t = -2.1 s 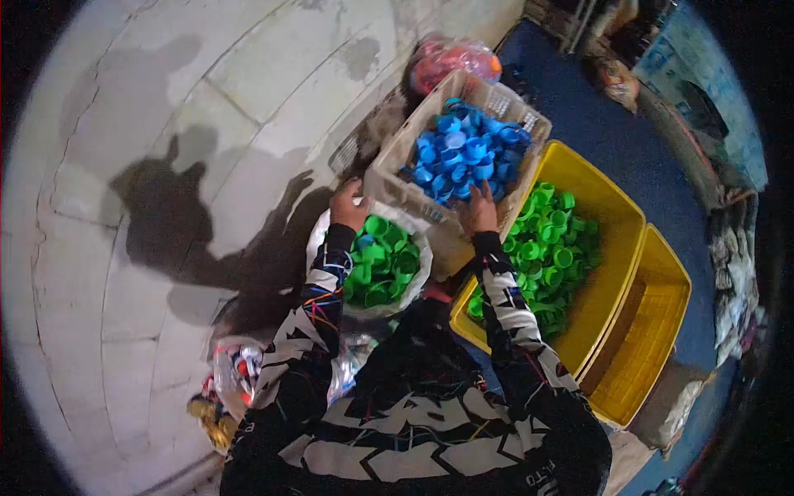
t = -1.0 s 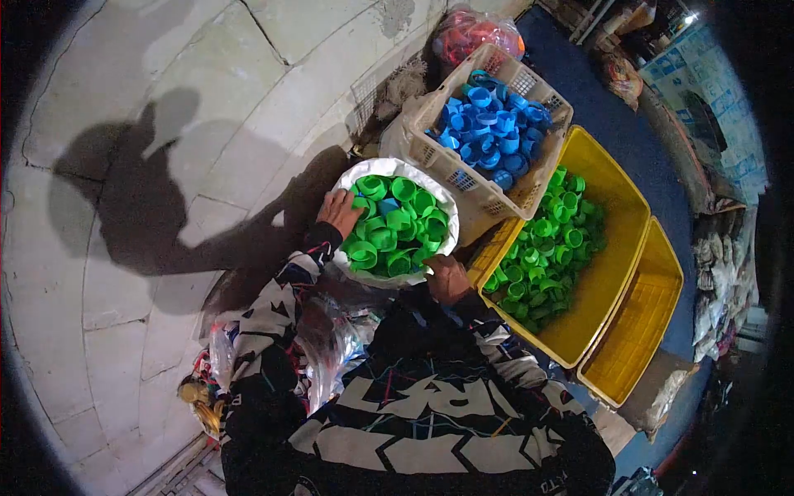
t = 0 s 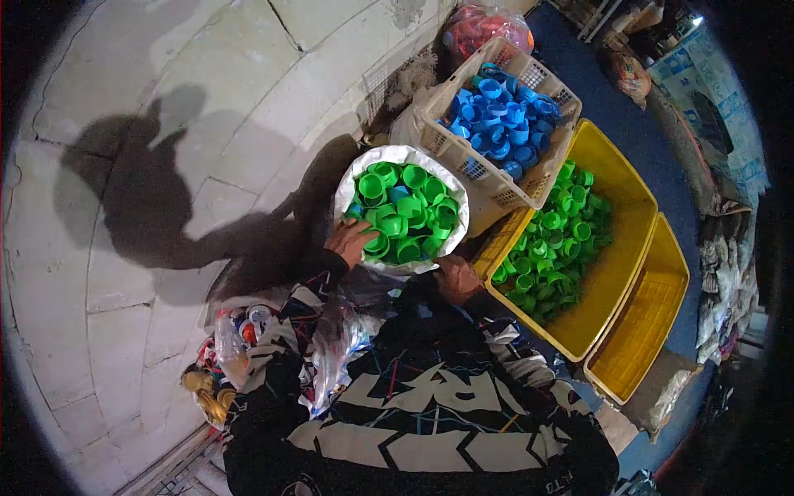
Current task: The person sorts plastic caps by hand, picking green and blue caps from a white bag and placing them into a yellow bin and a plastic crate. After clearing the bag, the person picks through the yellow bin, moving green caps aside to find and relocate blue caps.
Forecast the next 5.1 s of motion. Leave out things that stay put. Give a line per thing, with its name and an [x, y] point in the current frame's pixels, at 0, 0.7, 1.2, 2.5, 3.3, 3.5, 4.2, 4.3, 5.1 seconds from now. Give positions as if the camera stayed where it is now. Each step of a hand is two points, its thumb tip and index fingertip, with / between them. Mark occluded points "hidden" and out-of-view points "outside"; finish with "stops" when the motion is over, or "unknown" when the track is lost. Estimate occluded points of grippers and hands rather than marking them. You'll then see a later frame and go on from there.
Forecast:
bunch of green caps: hidden [389, 214] [351, 217] [388, 218] [376, 232] [398, 233] [527, 251] [553, 254] hidden
bunch of green caps: hidden hidden hidden [414, 258] [426, 248] [444, 247] [544, 277] [566, 281] hidden
left hand: [359, 247]/[374, 233] [370, 208]/[378, 206] [349, 238]/[350, 227] [399, 239]/[391, 231] [388, 256]/[381, 250] [408, 259]/[403, 254] [520, 275]/[521, 267] [548, 277]/[548, 268] [593, 247]/[589, 235]
right hand: [439, 274]/[437, 259] [448, 280]/[446, 265] [408, 253]/[396, 244] [430, 286]/[415, 268] [435, 244]/[441, 238] [456, 245]/[455, 242] [534, 292]/[539, 288] [557, 293]/[562, 291] [599, 269]/[605, 265]

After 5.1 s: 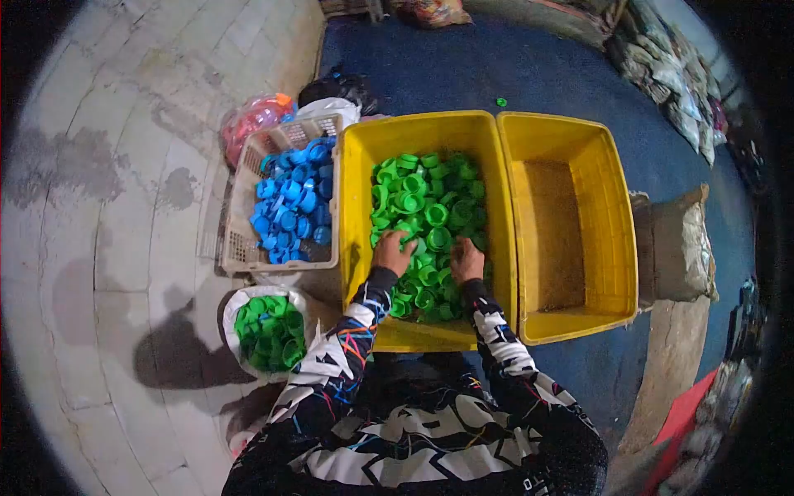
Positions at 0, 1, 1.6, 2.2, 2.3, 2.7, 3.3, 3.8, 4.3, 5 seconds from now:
green plastic cap with handle: hidden hidden [262, 361] [330, 346] [337, 343] [340, 341] [330, 349] [403, 331] hidden hidden
green plastic cap: hidden hidden hidden hidden hidden hidden [273, 343] [373, 321] hidden hidden
left hand: [414, 244]/[405, 235] [278, 353]/[267, 347] [265, 377]/[258, 367] [264, 353]/[256, 340] [260, 352]/[252, 338] [271, 345]/[272, 339] [277, 358]/[277, 354] [365, 338]/[366, 328] [331, 346]/[324, 339] [264, 322]/[262, 313]
right hand: [454, 247]/[459, 236] [288, 361]/[286, 353] [283, 363]/[269, 358] [335, 358]/[331, 351] [342, 355]/[338, 348] [338, 359]/[339, 347] [326, 365]/[327, 355] [388, 347]/[393, 338] [393, 330]/[394, 321] [314, 370]/[312, 362]

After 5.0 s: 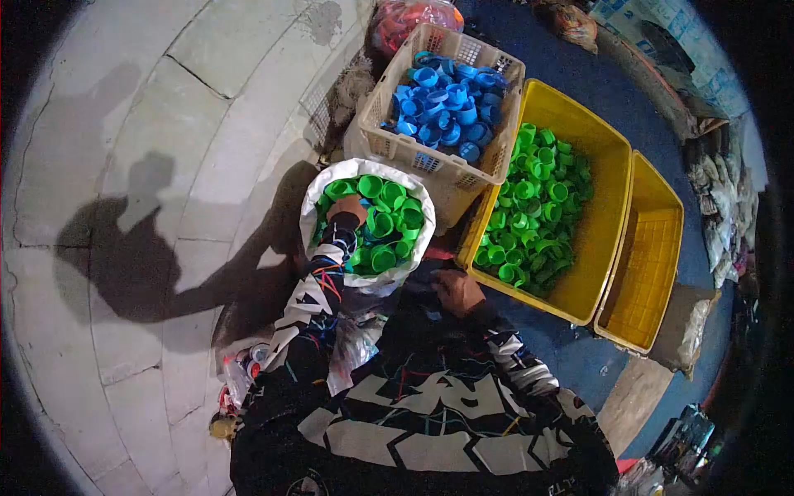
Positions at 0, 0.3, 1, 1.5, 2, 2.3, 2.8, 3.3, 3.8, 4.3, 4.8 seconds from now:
blue plastic cap: [365, 207] [363, 218] [332, 224] [317, 241] [323, 241] [342, 238] [418, 221] [484, 178] hidden hidden hidden
blue plastic cap: hidden hidden hidden hidden hidden hidden [366, 216] [454, 160] hidden hidden hidden
left hand: [362, 209]/[359, 198] [359, 214]/[356, 207] [338, 237]/[329, 233] [325, 259]/[319, 255] [338, 251]/[328, 249] [353, 254]/[343, 252] [366, 231]/[359, 230] [453, 176]/[450, 172] [444, 112]/[435, 99] [342, 212]/[338, 205] [395, 270]/[387, 257]
right hand: [438, 285]/[436, 275] [429, 285]/[427, 275] [379, 256]/[379, 247] [354, 248]/[357, 237] [342, 255]/[326, 222] [353, 258]/[344, 223] [406, 242]/[423, 212] [472, 193]/[497, 173] [486, 131]/[499, 122] [479, 183]/[480, 172] [432, 253]/[432, 242]

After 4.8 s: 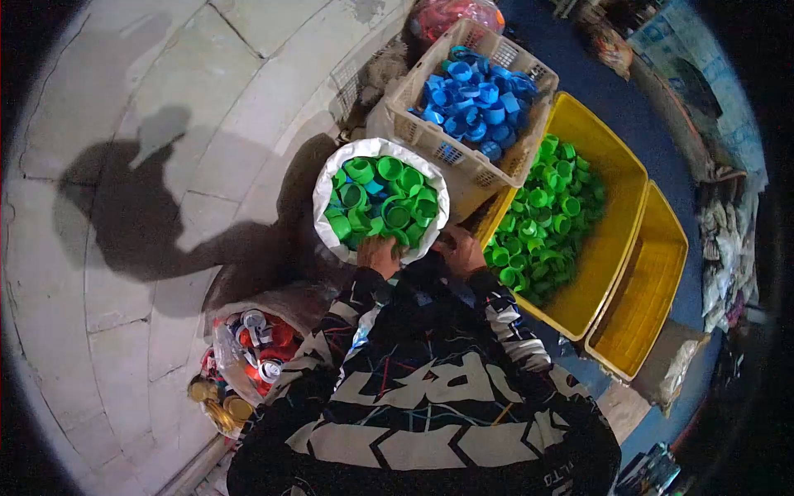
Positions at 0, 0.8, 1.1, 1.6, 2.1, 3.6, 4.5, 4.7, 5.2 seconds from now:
bunch of green caps: hidden [352, 225] [339, 229] [345, 218] [378, 209] [401, 225] hidden hidden hidden
bunch of green caps: hidden hidden [426, 209] [399, 214] [447, 219] [442, 252] hidden hidden hidden
left hand: [401, 254]/[395, 241] [361, 239]/[350, 237] [353, 248]/[344, 239] [365, 238]/[364, 222] [392, 233]/[397, 222] [413, 245]/[402, 243] [522, 274]/[524, 253] [510, 280]/[504, 262] [434, 284]/[420, 276]
right hand: [442, 243]/[444, 232] [437, 243]/[438, 227] [425, 224]/[422, 214] [413, 230]/[415, 213] [453, 236]/[457, 232] [444, 264]/[456, 250] [543, 275]/[554, 260] [542, 280]/[550, 266] [481, 245]/[479, 231]

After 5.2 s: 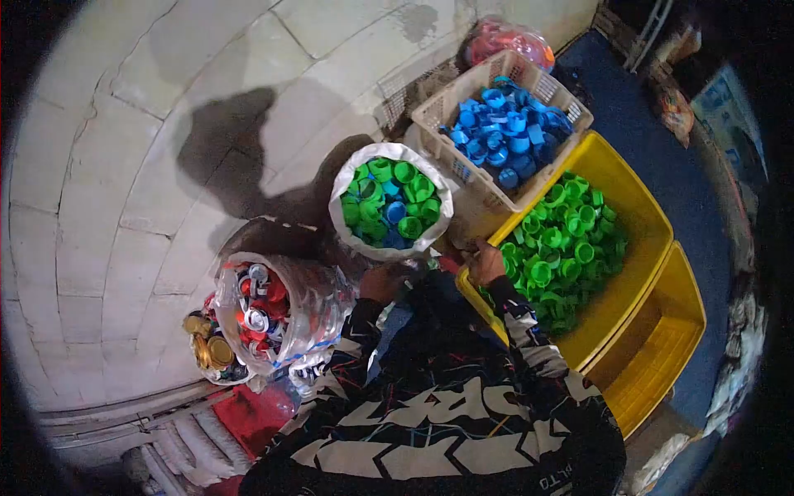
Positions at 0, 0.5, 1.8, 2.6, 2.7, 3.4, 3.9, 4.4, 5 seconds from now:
teal plastic cap: hidden hidden [426, 257] [425, 235] [423, 230] [471, 202] [533, 107] [522, 99] [522, 99]
blue plastic cap: hidden hidden hidden [369, 196] [365, 197] [431, 180] hidden hidden hidden
left hand: [409, 280]/[401, 270] [362, 257]/[357, 252] [386, 222]/[397, 198] [378, 210]/[359, 180] [374, 209]/[359, 189] [442, 198]/[422, 167] [474, 94]/[454, 77] [407, 186]/[388, 175] [410, 201]/[399, 198]
right hand: [464, 257]/[466, 243] [386, 204]/[387, 193] [424, 240]/[428, 233] [413, 239]/[430, 220] [410, 237]/[421, 224] [458, 214]/[459, 207] [534, 111]/[544, 93] [486, 164]/[489, 151] [435, 212]/[434, 192]

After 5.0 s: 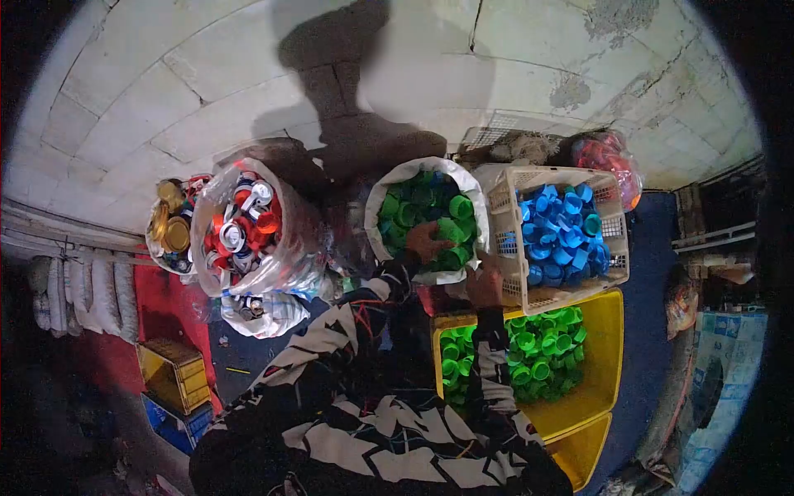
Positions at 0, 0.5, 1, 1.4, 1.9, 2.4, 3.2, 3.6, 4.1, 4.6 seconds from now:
bunch of green caps: hidden hidden hidden hidden hidden [439, 222] [436, 250] [465, 262] [471, 276] [471, 269]
left hand: [456, 245]/[445, 230] [418, 244]/[407, 227] [408, 237]/[397, 226] [399, 237]/[390, 224] [386, 256]/[388, 250] [382, 264]/[386, 257] [399, 265]/[407, 253] [395, 225]/[402, 219] [402, 221]/[401, 217] [396, 214]/[400, 216]
right hand: [467, 269]/[478, 251] [408, 250]/[423, 212] [404, 245]/[416, 214] [415, 241]/[432, 224] [424, 235]/[436, 231] [436, 237]/[440, 229] [420, 283]/[434, 253] [439, 287]/[467, 261] [440, 297]/[475, 272] [444, 295]/[473, 269]

